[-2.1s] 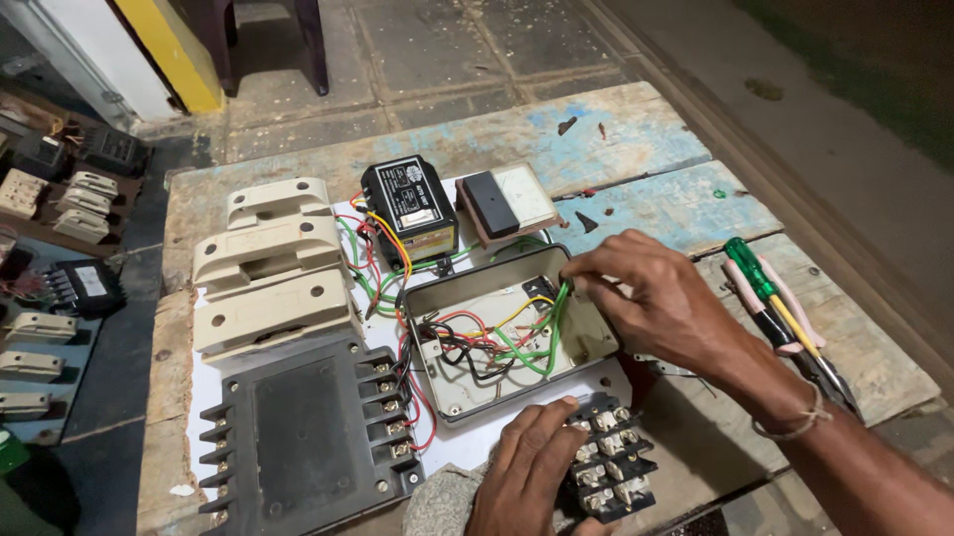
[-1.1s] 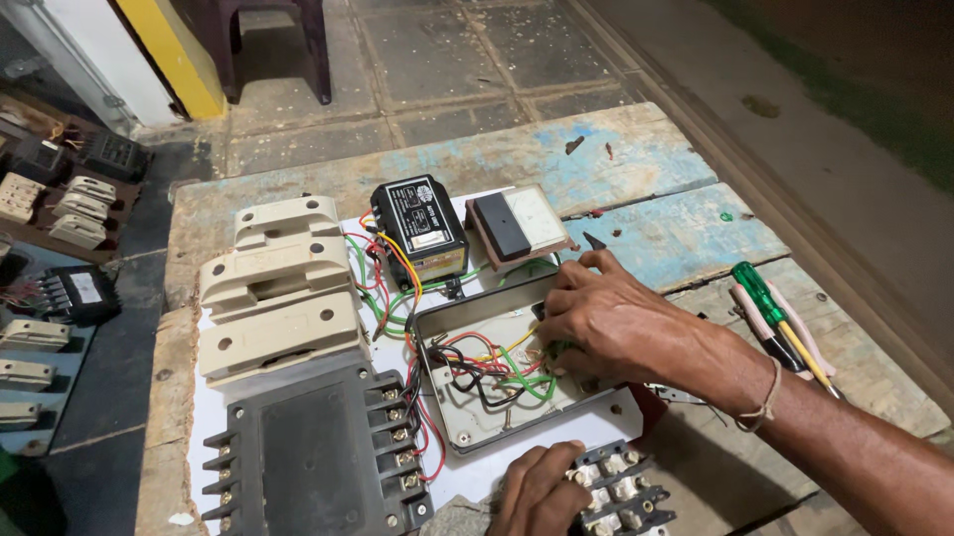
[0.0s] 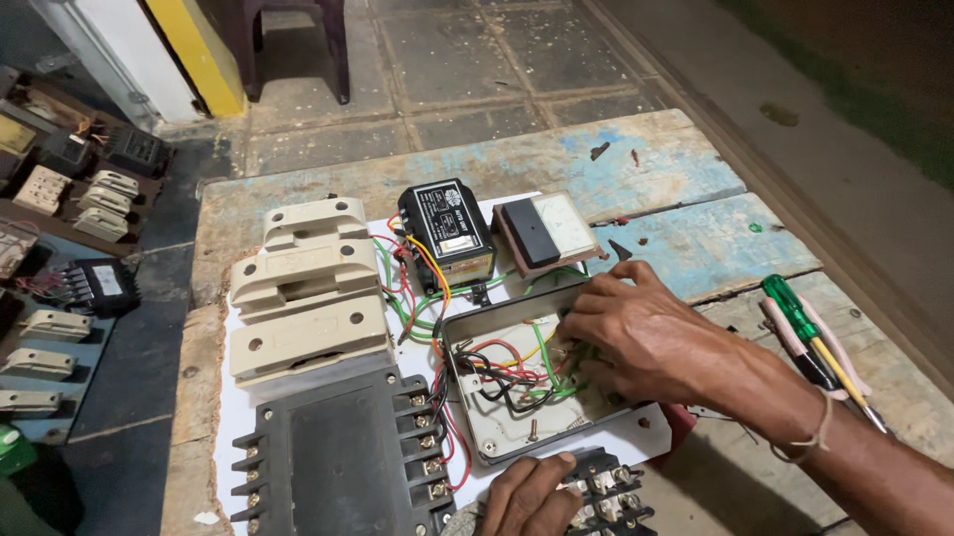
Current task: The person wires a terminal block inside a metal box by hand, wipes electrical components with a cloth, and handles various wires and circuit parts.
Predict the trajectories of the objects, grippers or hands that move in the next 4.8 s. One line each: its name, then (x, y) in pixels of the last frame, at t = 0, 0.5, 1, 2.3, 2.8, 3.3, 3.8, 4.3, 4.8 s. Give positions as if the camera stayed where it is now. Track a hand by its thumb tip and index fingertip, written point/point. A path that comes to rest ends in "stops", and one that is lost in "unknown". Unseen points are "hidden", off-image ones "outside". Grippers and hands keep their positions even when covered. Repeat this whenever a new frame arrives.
black terminal block with metal contacts: (602, 499) (598, 500) (592, 508) (658, 519) (737, 510) (755, 484) (744, 466) stops
left hand: (573, 510)/(568, 497) (562, 502)/(567, 483) (566, 516)/(568, 475) (636, 518)/(631, 508) outside/(721, 465) outside/(744, 428) (714, 505)/(717, 462) (517, 384)/(515, 346) (537, 382)/(523, 344)
right hand: (587, 373)/(563, 343) (518, 365)/(474, 334) (520, 379)/(484, 352) outside/(702, 422) outside/(760, 447) outside/(767, 416) (798, 496)/(764, 386) (631, 355)/(612, 339) (594, 343)/(574, 328)

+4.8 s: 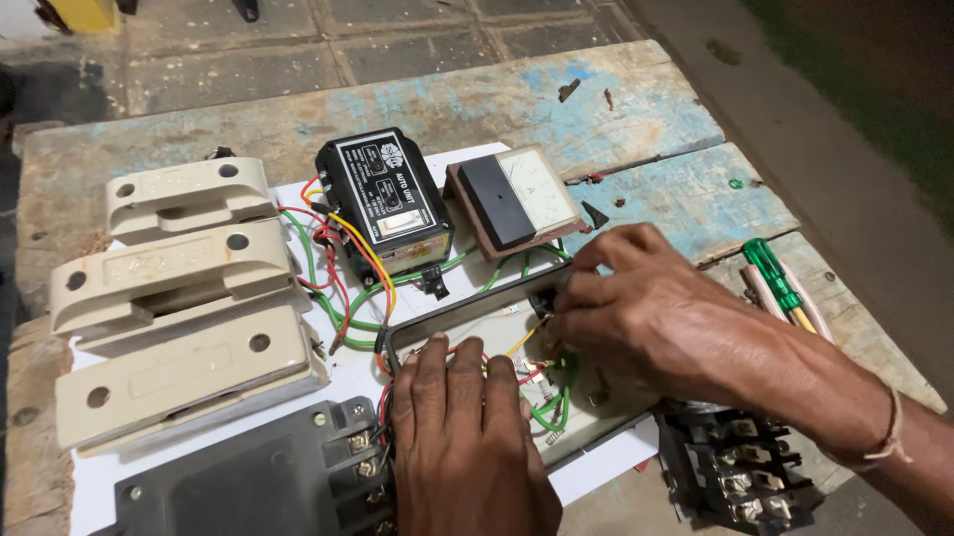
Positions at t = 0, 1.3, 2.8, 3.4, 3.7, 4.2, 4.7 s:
black terminal block with metal contacts: (738, 467) (738, 467) (738, 467) (738, 467) (738, 467) (757, 474) (721, 466)
small metal screw: hidden hidden (730, 394) (747, 429) (791, 453) (827, 474) (798, 468)
left hand: (517, 413)/(498, 360) (531, 447)/(503, 386) (716, 493)/(731, 423) (751, 450)/(748, 446) (785, 474)/(784, 487) outside/(818, 435) outside/(748, 401)
right hand: (583, 350)/(557, 330) (570, 351)/(542, 337) (766, 411)/(722, 378) (775, 434)/(734, 418) (827, 451)/(785, 441) (859, 479)/(831, 484) (824, 470)/(804, 481)

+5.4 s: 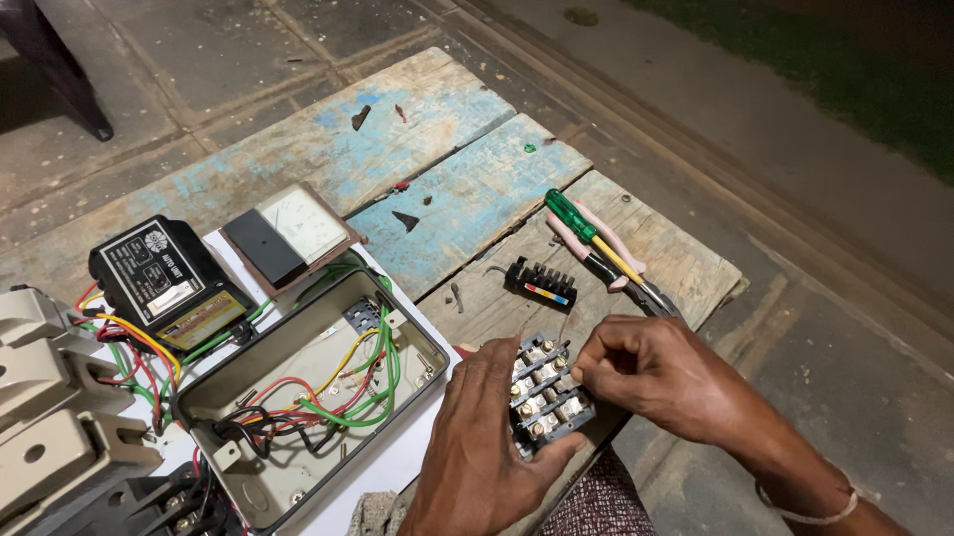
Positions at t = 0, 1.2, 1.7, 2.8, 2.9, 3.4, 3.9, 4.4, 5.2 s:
black terminal block with metal contacts: (544, 393) (543, 391) (548, 389) (546, 390) (544, 392) (541, 394) (554, 411) (530, 448) (490, 464)
left hand: (572, 444)/(507, 336) (569, 441)/(543, 356) (573, 439)/(564, 384) (573, 449)/(561, 371) (568, 453)/(535, 355) (566, 447)/(506, 341) (577, 457)/(525, 353) (548, 494)/(496, 404) (507, 510)/(446, 415)
right hand: (580, 370)/(590, 384) (590, 375)/(575, 361) (591, 371)/(582, 363) (602, 363)/(585, 345) (606, 353)/(584, 335) (585, 364)/(563, 342) (603, 382)/(584, 343) (576, 402)/(559, 389) (513, 406)/(505, 408)

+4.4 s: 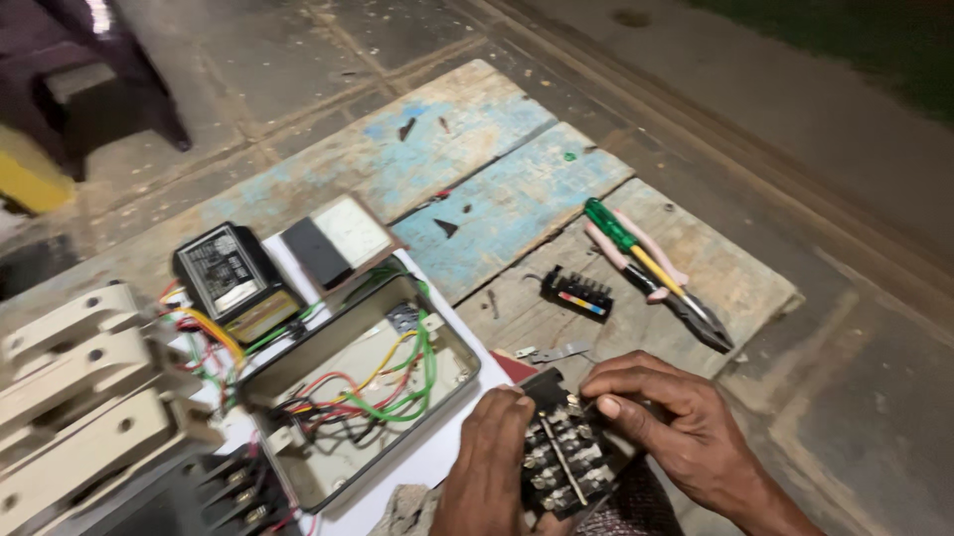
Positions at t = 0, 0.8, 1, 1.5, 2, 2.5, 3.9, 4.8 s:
black terminal block with metal contacts: (560, 450) (519, 466) (518, 470) (508, 474) (505, 473) (497, 474) stops
left hand: (576, 496)/(526, 404) (535, 508)/(478, 412) (535, 507)/(478, 413) (528, 507)/(464, 423) (513, 510)/(453, 428) (519, 496)/(449, 436) (485, 474)/(454, 436) (513, 503)/(452, 433)
right hand: (606, 406)/(590, 394) (543, 407)/(536, 409) (542, 410)/(532, 410) (540, 412)/(527, 407) (540, 414)/(526, 409) (532, 422)/(521, 420) (524, 425)/(517, 423) (524, 430)/(523, 432)

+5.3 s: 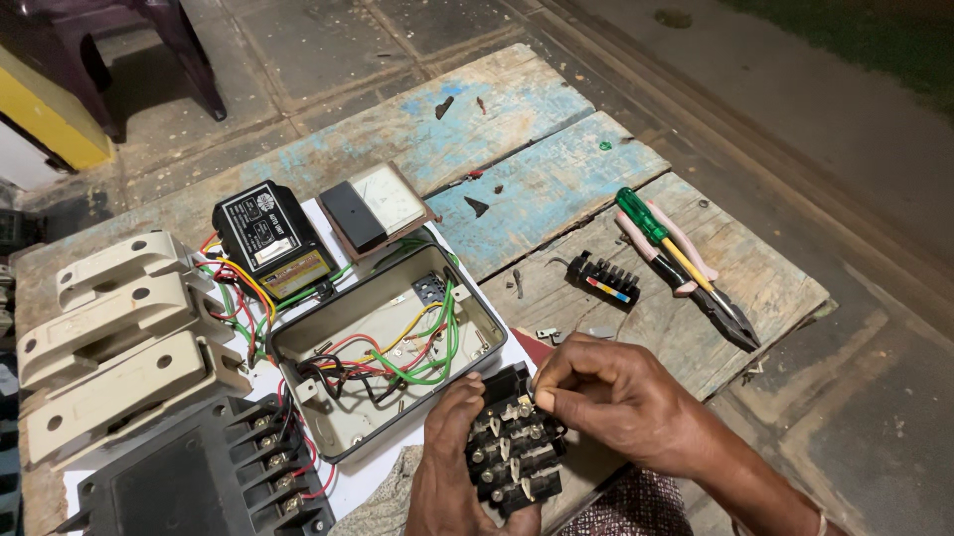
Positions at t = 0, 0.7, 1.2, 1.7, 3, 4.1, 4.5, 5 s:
right hand: (545, 403)/(546, 408) (554, 391)/(549, 396) (547, 399)/(545, 397) (549, 394)/(541, 396) (542, 396)/(541, 399) (569, 418)/(549, 411) stops

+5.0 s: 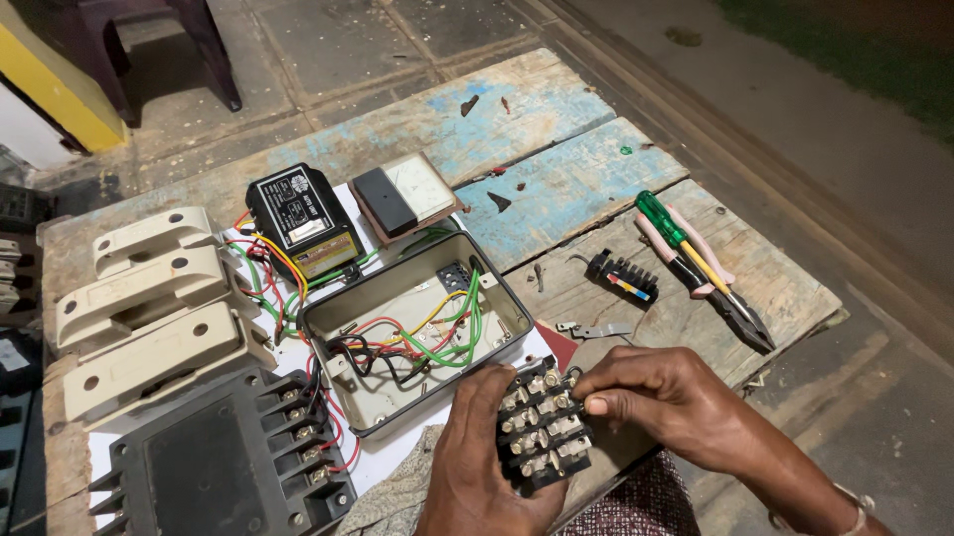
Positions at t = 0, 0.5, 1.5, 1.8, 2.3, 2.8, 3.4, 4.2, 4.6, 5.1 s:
black terminal block with metal contacts: (541, 426) (540, 426) (546, 424) (544, 423) (536, 418) (540, 412) (535, 413) (543, 410) (544, 408) (550, 406)
left hand: (564, 463)/(510, 365) (564, 463)/(510, 369) (558, 462)/(511, 364) (560, 455)/(514, 365) (547, 448)/(500, 366) (547, 434)/(497, 362) (552, 450)/(492, 359) (551, 435)/(502, 360) (554, 433)/(500, 355) (563, 435)/(508, 354)
right hand: (592, 405)/(571, 396) (587, 409)/(576, 402) (590, 409)/(584, 401) (591, 405)/(588, 396) (591, 395)/(576, 381) (576, 327)/(566, 312) (596, 310)/(587, 303) (466, 304)/(462, 287) (431, 313)/(425, 303) (449, 273)/(445, 263)

